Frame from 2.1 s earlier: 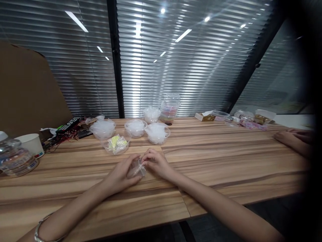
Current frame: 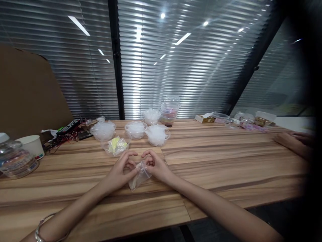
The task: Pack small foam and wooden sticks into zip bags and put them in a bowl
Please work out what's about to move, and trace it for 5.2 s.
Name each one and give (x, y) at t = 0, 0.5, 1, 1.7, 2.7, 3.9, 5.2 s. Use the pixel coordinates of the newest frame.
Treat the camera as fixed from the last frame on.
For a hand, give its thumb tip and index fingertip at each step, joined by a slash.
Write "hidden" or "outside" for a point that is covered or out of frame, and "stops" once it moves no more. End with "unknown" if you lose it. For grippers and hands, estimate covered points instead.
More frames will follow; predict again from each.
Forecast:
clear zip bag filled with wooden sticks: (139, 175) (137, 173) (137, 171) (137, 171) (141, 176) (132, 185) (142, 179)
left hand: (140, 168)/(141, 156) (140, 169)/(139, 165) (139, 165)/(141, 165) (138, 162)/(136, 161) (138, 165)/(137, 168) (135, 167)/(130, 180) (139, 167)/(136, 177)
right hand: (142, 167)/(144, 158) (143, 160)/(142, 164) (141, 164)/(138, 163) (142, 162)/(138, 162) (142, 163)/(143, 168) (140, 171)/(140, 184) (143, 164)/(146, 172)

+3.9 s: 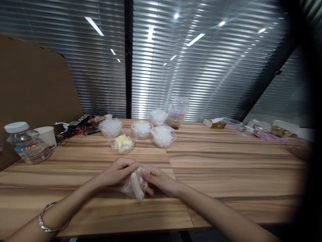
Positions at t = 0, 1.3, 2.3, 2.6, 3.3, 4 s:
clear zip bag filled with wooden sticks: (136, 184) (145, 179) (140, 169) (144, 161) (118, 142) hidden
bunch of small wooden sticks: hidden hidden (195, 151) (195, 151) (192, 141) (173, 135)
left hand: (140, 166)/(133, 178) (144, 166)/(140, 176) (138, 157)/(134, 161) (144, 166)/(144, 157) (115, 142)/(121, 138) (120, 146)/(123, 141)
right hand: (144, 171)/(144, 183) (147, 163)/(150, 172) (147, 160)/(148, 168) (152, 155)/(151, 162) (191, 147)/(193, 141) (168, 142)/(169, 134)

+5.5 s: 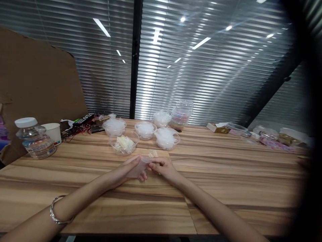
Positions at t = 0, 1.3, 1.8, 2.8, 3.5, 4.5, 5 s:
bunch of small wooden sticks: (153, 155) (149, 163) (147, 172) (149, 177) (145, 162) (141, 168) (142, 162)
small clear zip bag: (139, 167) (141, 171) (142, 174) (138, 175) stops
left hand: (141, 157)/(150, 164) (143, 190)/(149, 162) (145, 170)/(150, 168) (143, 174)/(150, 171) (138, 164)/(144, 159) (146, 161)/(148, 164) (142, 161)/(143, 163)
right hand: (150, 165)/(145, 168) (152, 160)/(148, 162) (149, 167)/(149, 165) (152, 166)/(153, 166) (145, 170)/(146, 177) (146, 171)/(147, 177) (147, 166)/(146, 173)

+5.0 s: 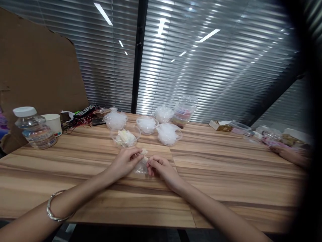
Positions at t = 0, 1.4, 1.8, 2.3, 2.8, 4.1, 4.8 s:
bunch of small wooden sticks: (144, 156) (149, 158) (150, 158) (151, 157) (151, 161) (148, 156) (147, 157)
left hand: (144, 156)/(144, 157) (149, 160)/(144, 155) (147, 163)/(146, 161) (148, 165)/(150, 162) (147, 167)/(148, 170) (144, 159)/(143, 159) (142, 161)/(145, 165)
right hand: (149, 160)/(148, 167) (148, 162)/(149, 156) (148, 161)/(150, 163) (150, 161)/(150, 165) (151, 157)/(152, 169) (150, 162)/(146, 154) (148, 165)/(147, 154)

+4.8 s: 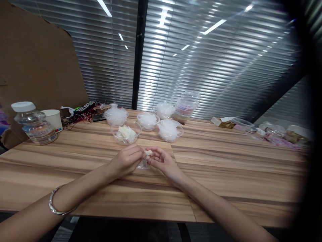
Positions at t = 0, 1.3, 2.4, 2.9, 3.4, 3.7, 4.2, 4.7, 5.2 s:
bunch of small wooden sticks: (148, 153) (149, 160) (150, 156) (152, 156) (150, 154) (152, 155) stops
right hand: (149, 161)/(147, 150) (151, 161)/(151, 157) (151, 157)/(152, 152) (152, 155)/(154, 153) (150, 158)/(152, 151) (152, 156)/(155, 153) (153, 156)/(156, 151) (152, 159)/(156, 154) (152, 159)/(158, 155)

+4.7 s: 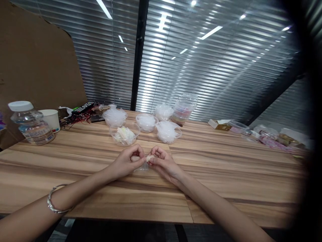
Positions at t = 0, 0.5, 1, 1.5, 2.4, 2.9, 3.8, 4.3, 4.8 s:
bunch of small wooden sticks: (149, 159) (150, 158) (150, 154) (147, 150) (151, 154) (150, 157) (150, 159) (150, 156) hidden
small clear zip bag: (141, 164) (144, 162) (144, 162) (145, 162) (145, 163) (149, 161) (149, 157) (148, 162) (148, 160)
left hand: (147, 159)/(142, 159) (148, 159)/(142, 161) (148, 154)/(144, 151) (148, 154)/(149, 148) (147, 155)/(147, 155) (148, 163)/(151, 158) (150, 160)/(150, 167) (142, 158)/(147, 158) (142, 162)/(142, 162)
right hand: (150, 160)/(155, 155) (151, 160)/(157, 156) (154, 156)/(152, 152) (157, 150)/(157, 148) (161, 152)/(161, 148) (152, 156)/(151, 156) (156, 160)/(151, 163) (153, 154)/(153, 154) (150, 160)/(147, 162)

